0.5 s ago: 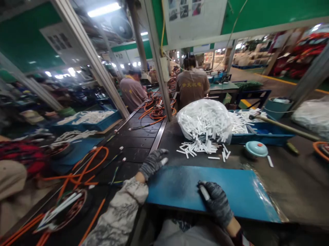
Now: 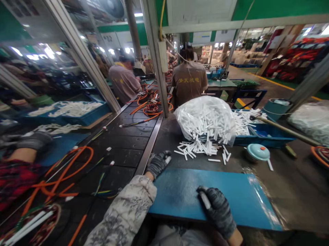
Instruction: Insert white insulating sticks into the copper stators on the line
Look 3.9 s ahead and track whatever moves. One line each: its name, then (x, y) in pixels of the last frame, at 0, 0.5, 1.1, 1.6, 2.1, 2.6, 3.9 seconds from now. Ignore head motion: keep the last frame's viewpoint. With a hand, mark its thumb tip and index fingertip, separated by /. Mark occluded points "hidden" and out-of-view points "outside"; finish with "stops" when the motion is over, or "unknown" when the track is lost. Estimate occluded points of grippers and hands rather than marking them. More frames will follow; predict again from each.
left hand: (169, 158)/(170, 153) (169, 158)/(170, 155) (169, 158)/(171, 155) (170, 158)/(170, 155) (170, 158)/(171, 154) (170, 158)/(171, 155) (155, 147)/(152, 141)
right hand: (202, 194)/(199, 189) (203, 193)/(200, 189) (203, 194)/(199, 189) (202, 194)/(199, 189) (202, 194)/(199, 189) (203, 194)/(199, 189) (223, 199)/(220, 190)

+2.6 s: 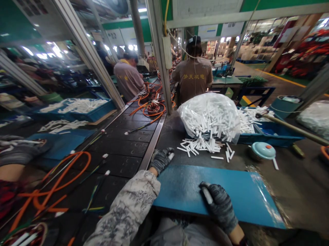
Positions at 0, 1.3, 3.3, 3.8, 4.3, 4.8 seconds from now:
copper stator with orange cable: (154, 109) (154, 109) (154, 109) (139, 130) (129, 143) (183, 183)
left hand: (172, 154)/(173, 151) (158, 143)/(155, 137) unknown
right hand: (205, 189)/(202, 185) (225, 196)/(223, 187) (223, 196)/(220, 187) (223, 195)/(221, 186) (222, 193)/(220, 184) (221, 190)/(217, 183)

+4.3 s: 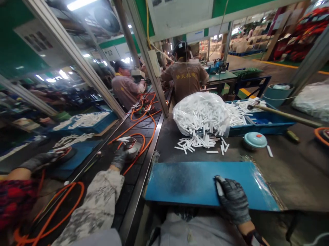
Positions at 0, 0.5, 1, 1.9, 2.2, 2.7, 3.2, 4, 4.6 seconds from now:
copper stator with orange cable: (131, 148) (181, 179) (182, 181) (178, 183) stops
left hand: (139, 146)/(134, 144) (187, 198)/(186, 180) (190, 174)/(186, 166) (180, 178)/(179, 178) (183, 179)/(177, 177) (186, 178)/(187, 162) (183, 181)/(187, 175) (180, 174)/(180, 184) (181, 182)/(182, 185)
right hand: (219, 185)/(217, 177) (217, 181)/(214, 176) (193, 178)/(186, 167) (181, 183)/(179, 178) (184, 182)/(182, 177) (201, 180)/(198, 173) (188, 190)/(186, 183) (185, 185)/(184, 184) (184, 183)/(181, 182)

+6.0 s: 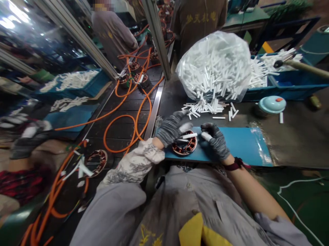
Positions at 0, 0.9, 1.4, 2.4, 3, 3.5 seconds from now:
copper stator with orange cable: (185, 142) (180, 135) (180, 134) (181, 134) (168, 137) (113, 137)
white insulating stick: (219, 118) (219, 118) (217, 118) (195, 139) (175, 135) hidden
left hand: (189, 124)/(187, 116) (189, 148)/(188, 132) (191, 146)/(190, 136) (190, 145)/(190, 136) (178, 147)/(178, 131) (128, 135)/(117, 129)
right hand: (202, 134)/(203, 129) (197, 138)/(198, 146) (216, 119)/(218, 119) (197, 133)/(196, 145) (199, 140)/(197, 130) (212, 142)/(210, 134)

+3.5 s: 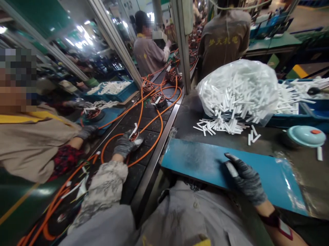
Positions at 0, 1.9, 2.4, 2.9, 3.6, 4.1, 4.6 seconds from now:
copper stator with orange cable: (133, 140) hidden hidden (133, 152) stops
copper stator with orange cable: (160, 103) hidden (152, 114) (165, 125) (197, 152) stops
right hand: (227, 164)/(225, 155) (226, 167)/(221, 163) (224, 165)/(219, 161) (225, 166)/(220, 161) (208, 155)/(199, 148) (196, 154)/(196, 153) (209, 156)/(207, 139)

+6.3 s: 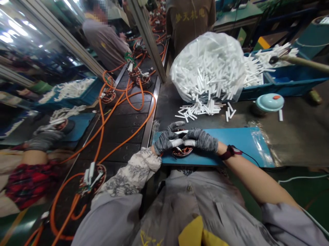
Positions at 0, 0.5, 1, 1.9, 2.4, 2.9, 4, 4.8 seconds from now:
copper stator with orange cable: (181, 143) (183, 143) (180, 139) (175, 138) stops
handful of white insulating sticks: hidden hidden hidden hidden hidden (264, 63) (225, 122) (222, 124)
white insulating stick: hidden hidden hidden hidden hidden hidden (230, 123) (195, 151)
left hand: (183, 139)/(184, 142) (193, 141)/(191, 133) (175, 150)/(181, 136) (180, 148)/(182, 136) (181, 149)/(184, 136) (181, 148)/(183, 137) (180, 147)/(185, 143) (180, 147)/(185, 143)
right hand: (182, 144)/(180, 143) (192, 139)/(191, 134) (186, 163)/(186, 150) (239, 90)/(241, 85) (240, 76)/(244, 73) (258, 62)/(257, 66) (228, 125)/(227, 121) (191, 147)/(190, 145)

